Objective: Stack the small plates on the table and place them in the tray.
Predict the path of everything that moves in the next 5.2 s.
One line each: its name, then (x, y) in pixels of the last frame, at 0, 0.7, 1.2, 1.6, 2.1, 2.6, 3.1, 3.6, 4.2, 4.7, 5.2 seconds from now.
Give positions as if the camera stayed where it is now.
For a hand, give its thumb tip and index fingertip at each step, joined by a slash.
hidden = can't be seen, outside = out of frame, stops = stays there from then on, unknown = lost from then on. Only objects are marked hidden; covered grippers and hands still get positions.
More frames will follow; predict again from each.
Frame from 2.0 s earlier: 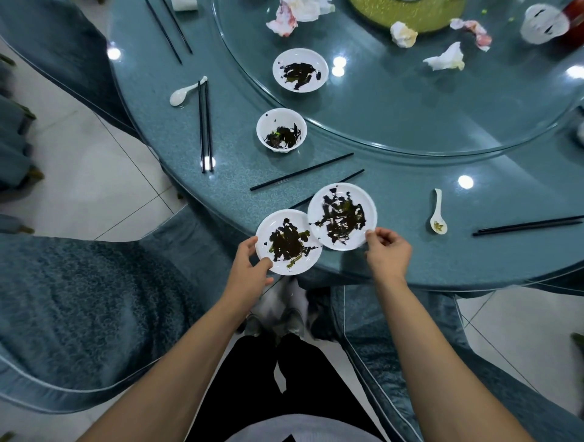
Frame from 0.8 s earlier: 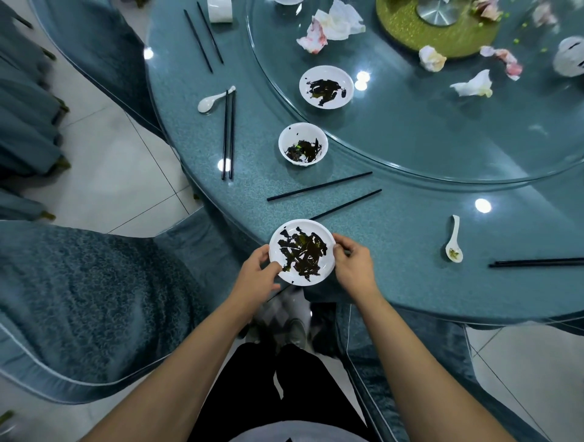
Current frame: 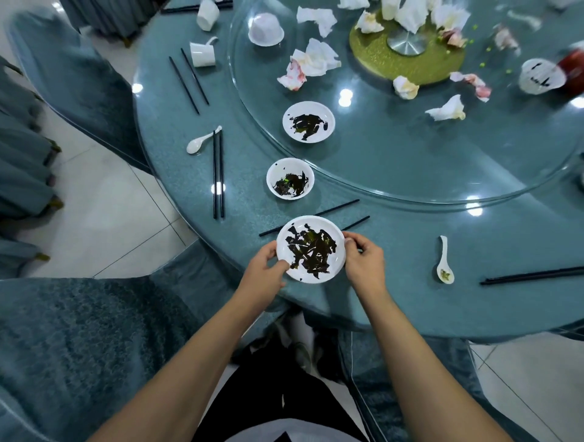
small white plate with dark streaks: (311, 249) (346, 181) (349, 166) (351, 163) (350, 162) (352, 168) (357, 188) hidden hidden hidden hidden
small white plate with a large dark sauce patch: (308, 122) (308, 122) (308, 122) (308, 122) (309, 122) (335, 133) (348, 165) (349, 170) (342, 176) (312, 197) (315, 237)
left hand: (285, 263)/(288, 242) (326, 192)/(331, 175) (336, 181)/(334, 164) (336, 180)/(330, 163) (339, 175)/(330, 166) (333, 180)/(325, 167) (333, 180)/(323, 163) (335, 181)/(326, 168) (320, 186)/(321, 167) (278, 201)/(278, 178) (273, 236)/(276, 209)
right hand: (348, 241)/(339, 234) (379, 175)/(371, 173) (375, 154)/(369, 157) (357, 120)/(356, 122) (334, 121)/(334, 121) (363, 130)/(360, 127) (372, 153)/(371, 149) (375, 154)/(366, 155) (376, 167)/(367, 164) (357, 200)/(348, 186) (370, 244)/(362, 229)

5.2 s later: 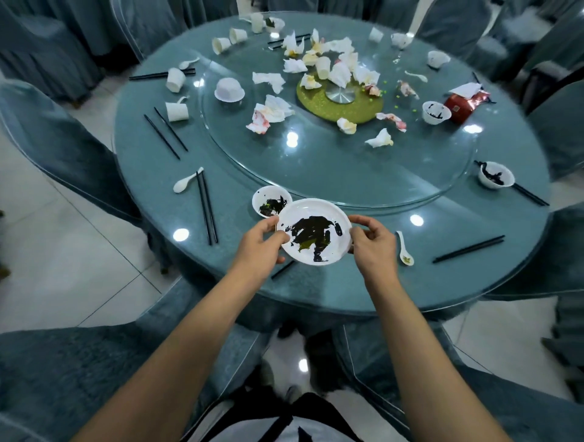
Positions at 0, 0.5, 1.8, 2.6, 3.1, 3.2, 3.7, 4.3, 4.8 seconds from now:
small white plate with a large dark sauce patch: (314, 231) (322, 274) outside outside outside outside outside outside outside
left hand: (283, 235)/(279, 217) (279, 281)/(279, 260) outside outside outside outside outside outside outside
right hand: (353, 232)/(346, 221) (361, 258)/(353, 246) (28, 363)/outside outside outside outside outside outside (3, 5)/outside

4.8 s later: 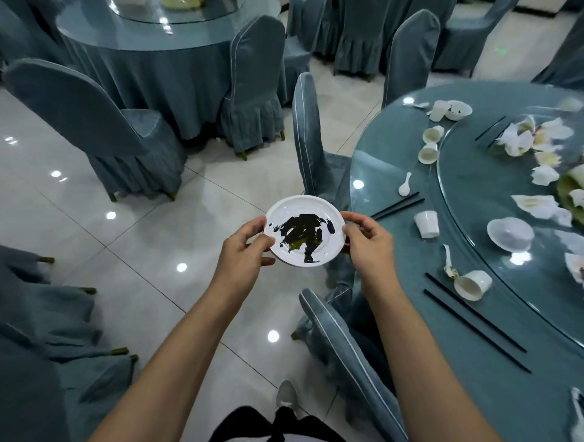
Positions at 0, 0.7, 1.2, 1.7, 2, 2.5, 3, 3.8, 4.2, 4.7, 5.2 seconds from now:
small white plate with a large dark sauce patch: (305, 231) (268, 146) (243, 103) (248, 75) (263, 50) (283, 36) (297, 16) (332, 6) (357, 3) (387, 8) (421, 14)
left hand: (268, 237)/(272, 217) (237, 145)/(241, 133) (217, 102)/(223, 95) (226, 71)/(231, 64) (243, 48)/(248, 39) (265, 33)/(270, 28) (282, 10)/(287, 11) (320, 0)/outside outside (380, 5)/outside (415, 10)/(422, 9)
right hand: (345, 228)/(338, 217) (298, 148)/(292, 138) (271, 109)/(267, 99) (274, 77)/(270, 69) (287, 55)/(284, 48) (303, 40)/(300, 34) (314, 24)/(314, 19) (346, 18)/(346, 11) (369, 16)/(371, 11) (398, 22)/(400, 16) (428, 27)/(431, 23)

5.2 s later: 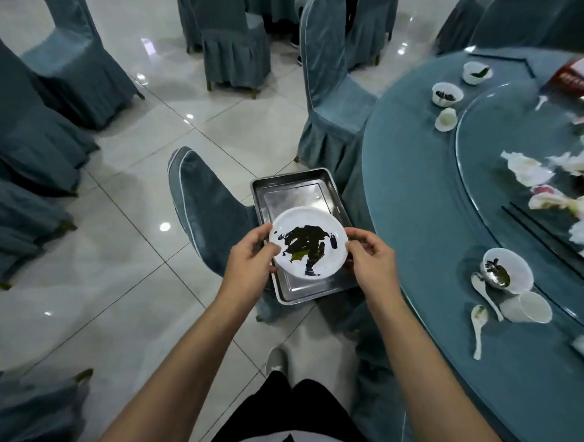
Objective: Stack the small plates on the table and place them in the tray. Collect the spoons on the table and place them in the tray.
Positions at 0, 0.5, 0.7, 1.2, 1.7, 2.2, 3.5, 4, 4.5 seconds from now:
small white plate with a large dark sauce patch: (308, 242) (322, 214) (325, 206) (314, 214) (306, 231) (299, 232) (295, 234) stops
left hand: (272, 246)/(274, 223) (297, 212)/(299, 193) (302, 207)/(304, 188) (297, 215)/(298, 201) (293, 231)/(289, 223) (290, 232)/(284, 226) (298, 215)/(302, 208) (312, 195)/(319, 185) (340, 189)/(351, 177)
right hand: (347, 243)/(343, 232) (351, 213)/(349, 203) (351, 208)/(350, 197) (333, 216)/(335, 207) (323, 230)/(323, 223) (313, 233)/(313, 228) (312, 217)/(312, 209) (329, 196)/(330, 185) (360, 193)/(361, 180)

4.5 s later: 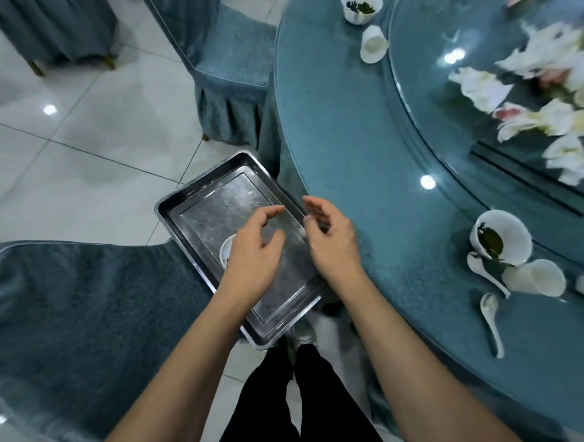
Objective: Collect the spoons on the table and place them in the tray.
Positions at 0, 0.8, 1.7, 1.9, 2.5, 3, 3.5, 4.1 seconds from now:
white ceramic spoon with greenish residue: (491, 319) (491, 319) (491, 319) (491, 319) (486, 310) (469, 293) (453, 293) (455, 293)
left hand: (279, 232)/(287, 207) (408, 255)/(424, 235) (503, 277)/(514, 263) (489, 286)/(499, 274) (464, 290)/(468, 288) (463, 279)/(467, 285) (450, 269)/(461, 283) (453, 268)/(468, 285)
right hand: (309, 220)/(303, 199) (443, 261)/(444, 241) (562, 295)/(563, 281) (532, 312)/(529, 306) (493, 320)/(491, 322) (475, 300)/(479, 305) (500, 284)/(496, 274) (495, 288)/(493, 294)

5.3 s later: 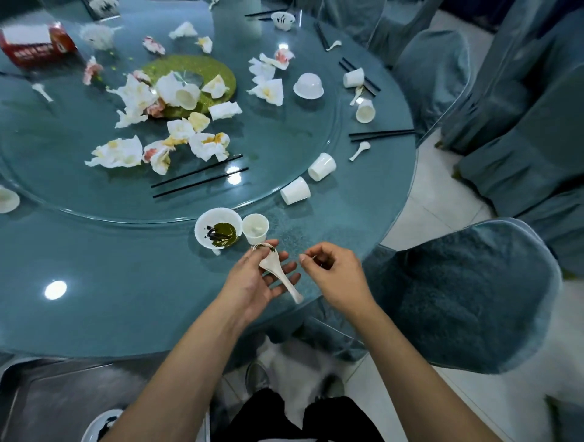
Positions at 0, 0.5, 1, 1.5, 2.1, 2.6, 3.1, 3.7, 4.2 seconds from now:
white ceramic spoon with dark-stained tip: (278, 271) (340, 283) (462, 315) (503, 279) (548, 240) (564, 215) (524, 170) (473, 141) (437, 128)
left hand: (272, 250)/(281, 246) (349, 268)/(358, 263) (479, 300)/(492, 299) (525, 256)/(535, 258) (570, 215)/(581, 221) outside (542, 146)/(542, 146) (486, 119)/(486, 117) (447, 108)/(443, 106)
right hand: (301, 256)/(303, 261) (394, 272)/(392, 272) (535, 300)/(531, 298) (582, 267)/(579, 264) outside outside (559, 143)/(558, 142) (493, 113)/(492, 114) (440, 104)/(440, 105)

